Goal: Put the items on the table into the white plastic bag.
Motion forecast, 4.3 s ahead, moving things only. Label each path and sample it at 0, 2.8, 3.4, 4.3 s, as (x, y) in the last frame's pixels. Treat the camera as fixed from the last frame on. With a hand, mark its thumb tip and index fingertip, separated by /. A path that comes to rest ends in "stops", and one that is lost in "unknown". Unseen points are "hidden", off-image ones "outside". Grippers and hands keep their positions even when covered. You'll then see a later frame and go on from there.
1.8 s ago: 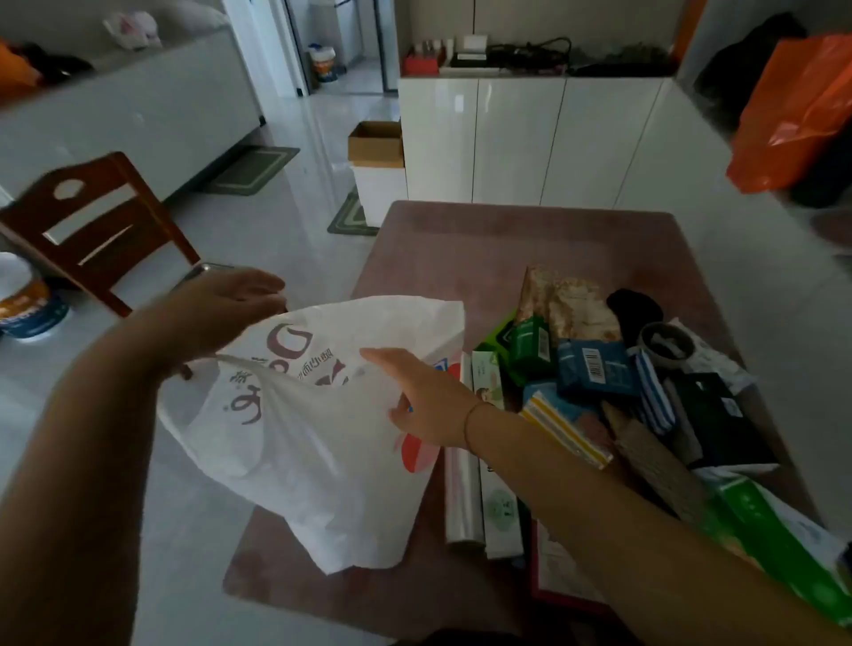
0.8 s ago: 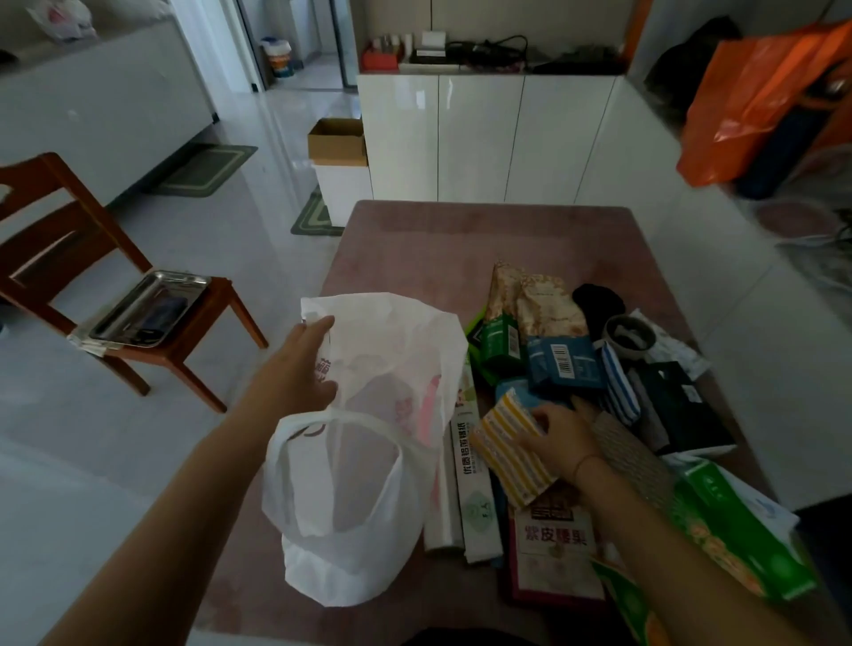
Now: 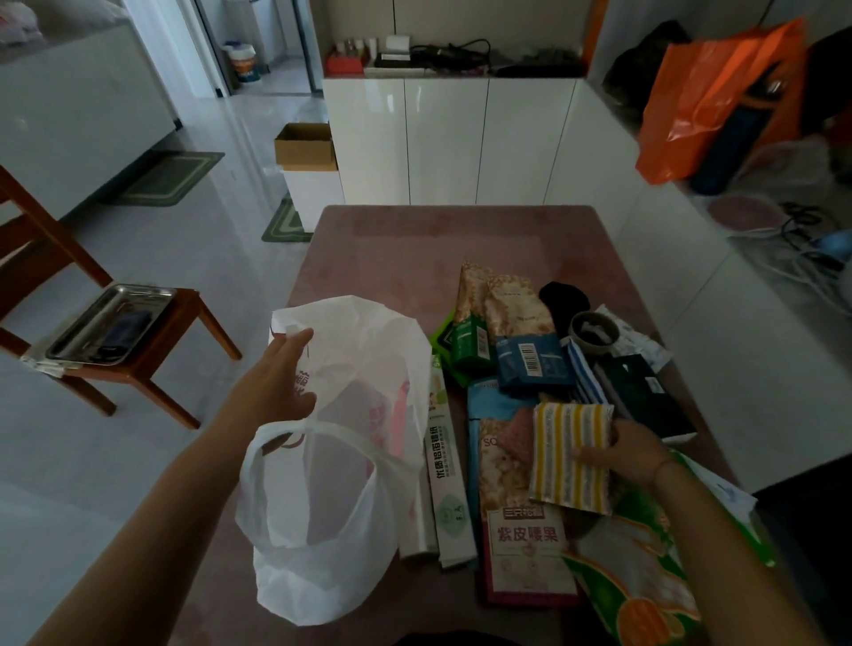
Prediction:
white Dove plastic bag: (335, 453) (326, 478) (319, 479) (328, 477)
long white and green box: (446, 459) (323, 458) (317, 347) (317, 347)
pink and tan sponges: (519, 436) (519, 436) (537, 430) (335, 423)
left hand: (322, 393)/(313, 327) (293, 399)/(297, 326) (306, 406)/(307, 337) (319, 399)/(311, 326)
right hand: (568, 455)/(582, 435) (314, 446)/(319, 448) (520, 456)/(550, 395) (344, 396)/(371, 373)

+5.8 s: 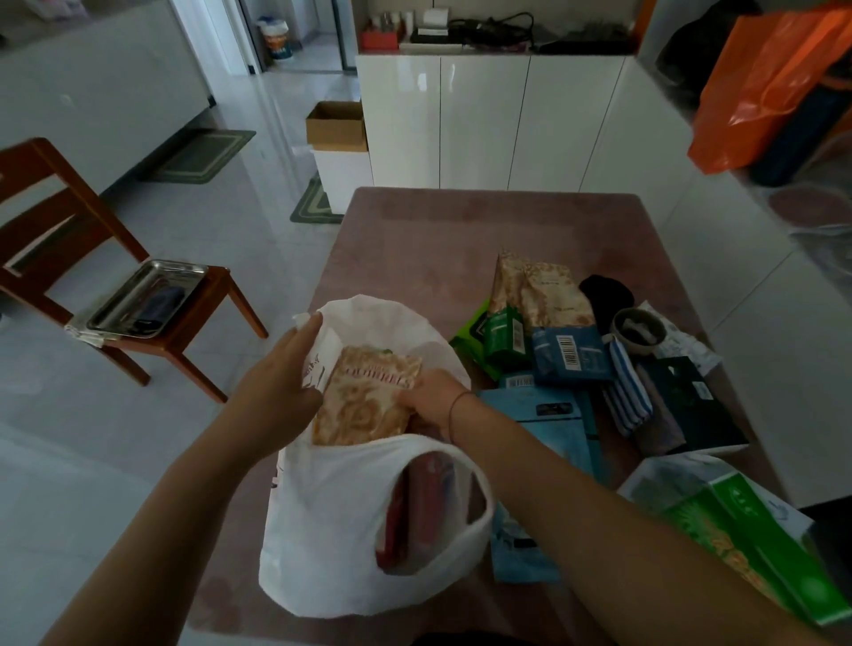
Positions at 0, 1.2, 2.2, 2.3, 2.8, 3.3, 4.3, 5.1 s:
white Dove plastic bag: (373, 466) (386, 418) (384, 421) (386, 422) (382, 423) (379, 420) (379, 422) (370, 424)
tan and magenta cashew bag: (375, 433) (386, 410) (386, 410) (386, 410) (386, 410) (386, 410) (386, 410) hidden
green and white cling film roll: (452, 502) (452, 502) (563, 387) (542, 400) (405, 389) hidden hidden hidden
light blue disposable glove pack: (546, 466) (546, 466) (546, 466) (546, 466) (546, 466) (546, 466) (518, 490) (395, 397)
left hand: (338, 383)/(328, 306) (349, 368)/(337, 297) (350, 364)/(335, 279) (352, 364)/(339, 277) (369, 371)/(355, 280) (347, 374)/(335, 281) (352, 382)/(342, 290) (362, 376)/(338, 286)
right hand: (395, 396)/(396, 396) (514, 360)/(512, 370) (533, 369)/(513, 359) (515, 382)/(500, 378) (380, 356)/(378, 371) (428, 363)/(418, 356) (544, 478)/(542, 487) (407, 399)/(403, 404)

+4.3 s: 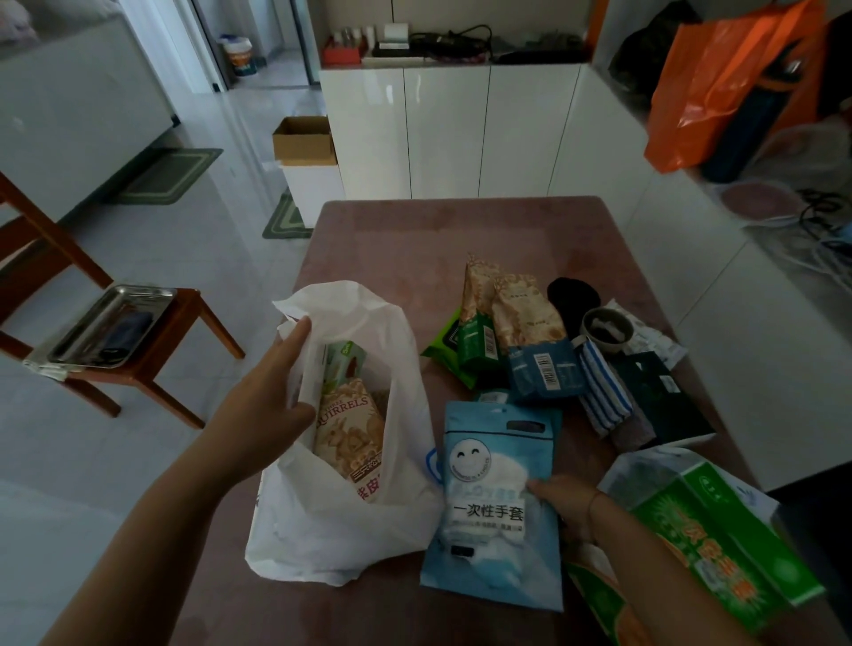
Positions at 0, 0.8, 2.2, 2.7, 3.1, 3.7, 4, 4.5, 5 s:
light blue disposable glove pack: (497, 499) (352, 420) (365, 425) stops
tan and blue hazelnut bag: (534, 337) (534, 337) (554, 344) (448, 386) (339, 382) (320, 400) stops
teal flat packet: (495, 397) (495, 397) (495, 397) (495, 397) (495, 397) (495, 397) (485, 514) (498, 467) (376, 395)
left hand: (319, 403)/(303, 311) (328, 398)/(298, 307) (313, 383)/(297, 309) (317, 377)/(300, 303) (306, 380)/(286, 301) (289, 373)/(270, 308) (303, 368)/(283, 307) (305, 361)/(299, 306) (305, 355)/(289, 311)
right hand: (523, 484)/(522, 493) (378, 416)/(376, 421) (546, 366)/(574, 356) (481, 404)/(469, 385) (351, 388)/(341, 385) (448, 386)/(460, 378) (514, 450)/(565, 471) (515, 428)/(514, 422) (413, 369)/(408, 352)

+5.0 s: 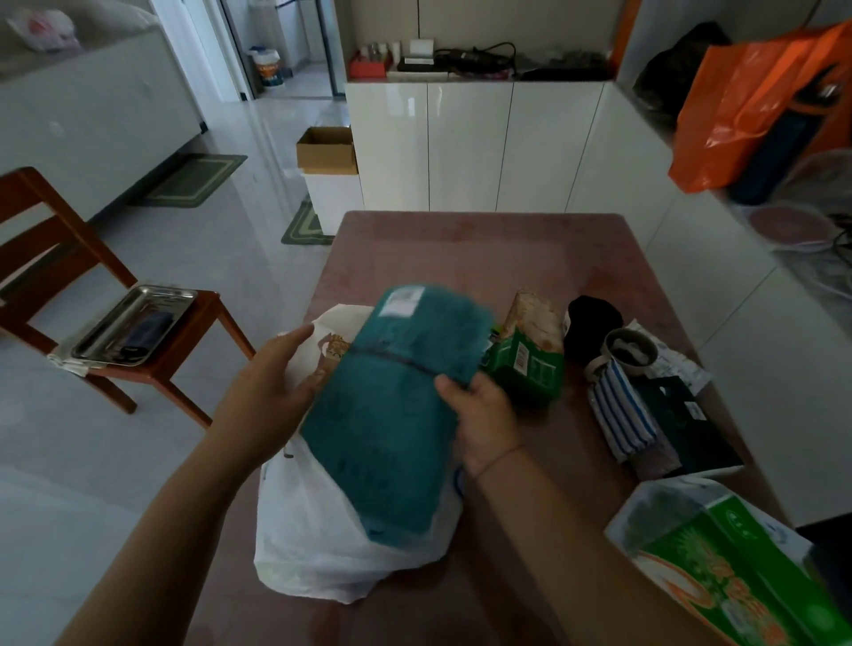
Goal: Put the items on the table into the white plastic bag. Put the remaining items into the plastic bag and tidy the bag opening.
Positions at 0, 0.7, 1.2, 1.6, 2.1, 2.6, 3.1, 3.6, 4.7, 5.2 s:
white Dove plastic bag: (357, 466) (340, 461) (336, 460) (334, 457) (337, 447) (362, 472) (367, 464) (398, 428) (406, 448) (400, 411)
teal flat packet: (397, 410) (327, 425) (317, 415) (291, 425) (304, 417) (366, 452) (366, 452) (366, 452) (366, 452) (383, 409)
left hand: (328, 367)/(313, 321) (310, 338)/(300, 285) (307, 352)/(341, 298) (342, 285)/(349, 278) (369, 213)/(373, 256) (381, 438)/(385, 407) (390, 397)/(386, 395) (372, 235)/(387, 258) (338, 308)/(354, 294) (251, 250)/(259, 255)
right hand: (433, 384)/(428, 367) (356, 397)/(350, 384) (349, 399)/(346, 392) (327, 407)/(322, 401) (389, 384)/(401, 389) (459, 502)/(441, 437) (484, 454)/(484, 455) (520, 441)/(520, 433) (443, 332)/(434, 335) (482, 432)/(425, 392)

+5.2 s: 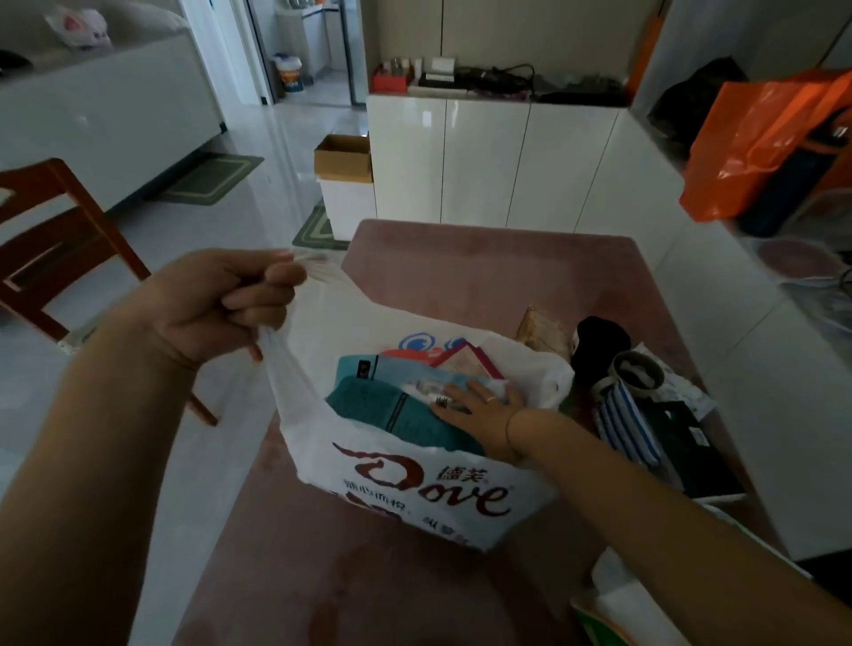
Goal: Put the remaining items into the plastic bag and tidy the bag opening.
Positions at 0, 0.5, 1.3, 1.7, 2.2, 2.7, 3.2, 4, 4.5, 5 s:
white Dove plastic bag: (419, 420) (391, 445) (397, 447) (400, 441) (396, 455) (393, 432) (401, 433) (389, 436) (392, 440) (458, 416)
teal flat packet: (397, 417) (376, 442) (401, 440) (401, 440) (401, 440) (401, 440) (401, 440) hidden hidden hidden
tan and green nut bag: (546, 340) (546, 340) (533, 358) (528, 342) (399, 365) (390, 444) stops
small lime green wipes pack: (484, 354) (484, 354) (484, 354) (484, 354) (484, 354) (484, 354) (502, 357) (373, 366) (442, 377) (442, 377)
left hand: (288, 258)/(296, 263) (352, 350)/(347, 301) (381, 334)/(380, 308) (376, 334)/(378, 308) (338, 308)/(347, 285) (339, 314)/(342, 268) (348, 320)/(347, 274) (337, 317)/(350, 281) (357, 319)/(348, 293) (389, 310)/(387, 305)
right hand: (490, 446)/(436, 403) (446, 436)/(409, 394) (531, 369)/(567, 388) (548, 366)/(558, 376) (442, 368)/(460, 375) (493, 319)/(490, 326) (471, 357)/(515, 381) (386, 393)/(400, 355) (477, 408)/(511, 413) (572, 372)/(570, 406)

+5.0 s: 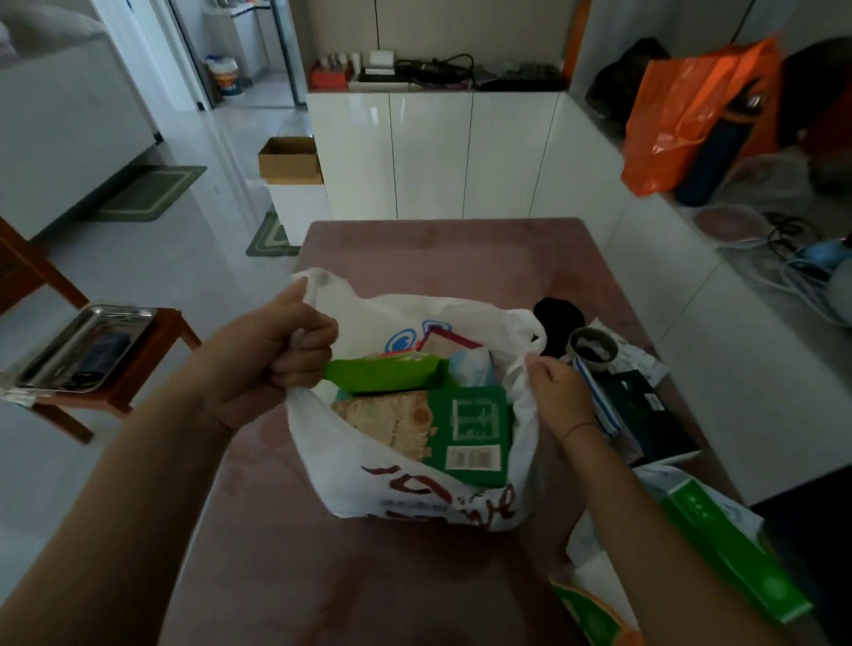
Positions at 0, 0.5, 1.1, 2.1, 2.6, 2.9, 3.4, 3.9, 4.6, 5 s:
white Dove plastic bag: (415, 413) (453, 416) (455, 430) (448, 422) (439, 419) (442, 423) (447, 425) (449, 427) (441, 425) (435, 426)
green and orange glove pack: (686, 566) (686, 566) (683, 609) (766, 503) (436, 379) (414, 390) (434, 406) (434, 406) hidden hidden
white pouch with dark green contents: (639, 506) (639, 506) (639, 506) (639, 506) (639, 506) (639, 506) (653, 544) (690, 516) (425, 391) (429, 404)
left hand: (327, 311)/(323, 307) (392, 345)/(405, 319) (429, 357)/(432, 309) (402, 340)/(414, 300) (378, 326)/(389, 278) (387, 321)/(395, 269) (406, 340)/(414, 290) (401, 342)/(405, 288) (381, 333)/(383, 279) (376, 346)/(381, 291)
right hand: (529, 354)/(530, 388) (645, 457)/(649, 471) (663, 601)/outside (786, 489)/(776, 487) (391, 417)/(386, 383) (386, 432)/(374, 404) (625, 504)/(692, 521) (712, 492)/(708, 506) (397, 450)/(372, 421) (617, 438)/(634, 425)

